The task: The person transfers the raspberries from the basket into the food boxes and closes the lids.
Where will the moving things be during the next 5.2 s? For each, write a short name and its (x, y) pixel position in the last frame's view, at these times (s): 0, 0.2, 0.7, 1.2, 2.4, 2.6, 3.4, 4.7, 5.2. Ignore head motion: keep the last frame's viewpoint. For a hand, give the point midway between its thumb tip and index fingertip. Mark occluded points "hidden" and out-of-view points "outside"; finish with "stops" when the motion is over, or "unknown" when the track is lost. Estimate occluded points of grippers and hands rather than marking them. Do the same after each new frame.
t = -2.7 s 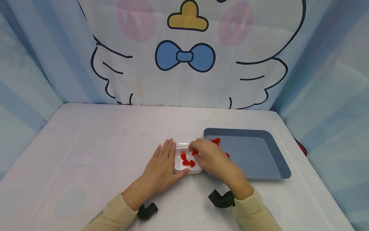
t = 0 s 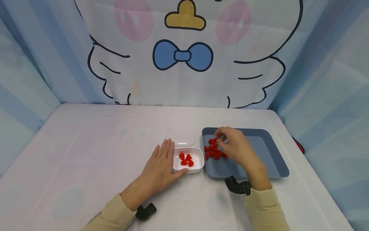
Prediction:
red raspberry: (224, 155) (224, 155) (224, 155) (224, 155) (223, 154) (223, 154) (225, 146) (217, 140) (210, 142)
right hand: (217, 139) (218, 139) (222, 143) (222, 149) (223, 154) (224, 153) (225, 149) (214, 142) (207, 144)

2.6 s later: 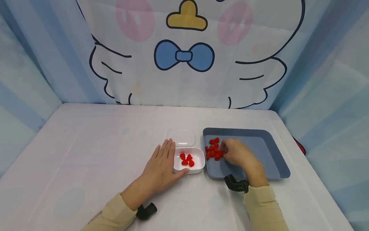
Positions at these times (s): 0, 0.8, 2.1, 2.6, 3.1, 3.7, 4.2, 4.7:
red raspberry: (224, 154) (226, 147) (218, 141) (211, 143) (203, 146) (197, 151) (195, 154) (198, 158)
right hand: (225, 154) (226, 150) (215, 142) (208, 144) (200, 147) (193, 153) (193, 154) (200, 147)

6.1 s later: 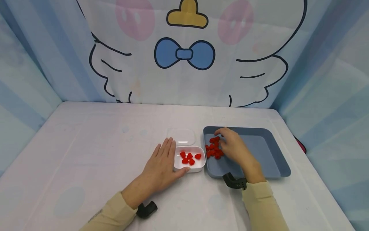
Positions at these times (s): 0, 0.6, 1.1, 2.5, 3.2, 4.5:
red raspberry: (217, 139) (217, 139) (222, 140) (224, 139) (219, 137) (196, 149)
right hand: (218, 138) (218, 140) (221, 142) (222, 139) (217, 138) (193, 151)

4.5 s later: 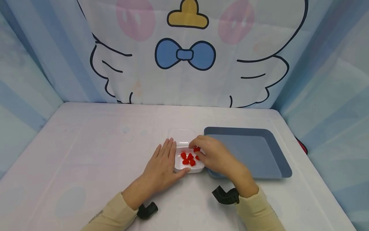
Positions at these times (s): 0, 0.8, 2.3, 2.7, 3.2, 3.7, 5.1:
red raspberry: (197, 150) (189, 158) (183, 166) stops
red raspberry: (222, 153) (222, 153) (222, 153) (222, 153) (222, 153) (222, 153) (223, 145)
right hand: (194, 151) (187, 160) (203, 147) (215, 142) (223, 142) (222, 144) (220, 145)

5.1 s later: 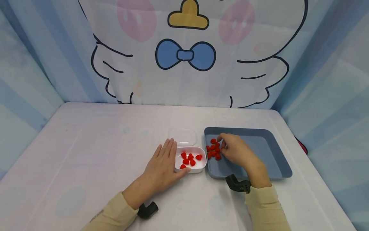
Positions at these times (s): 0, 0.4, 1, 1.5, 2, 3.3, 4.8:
red raspberry: (223, 145) (220, 144) (215, 143) (207, 146) (201, 154) (199, 165) (199, 165)
right hand: (220, 146) (218, 144) (211, 144) (203, 147) (196, 155) (206, 145) (212, 147)

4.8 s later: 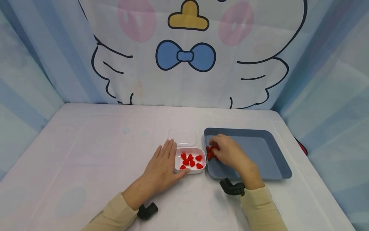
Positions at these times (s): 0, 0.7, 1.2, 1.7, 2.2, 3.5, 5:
red raspberry: (215, 148) (217, 148) (220, 146) (225, 145) (224, 145) (222, 144) (209, 144)
right hand: (212, 148) (216, 147) (221, 149) (223, 147) (223, 147) (219, 143) (205, 143)

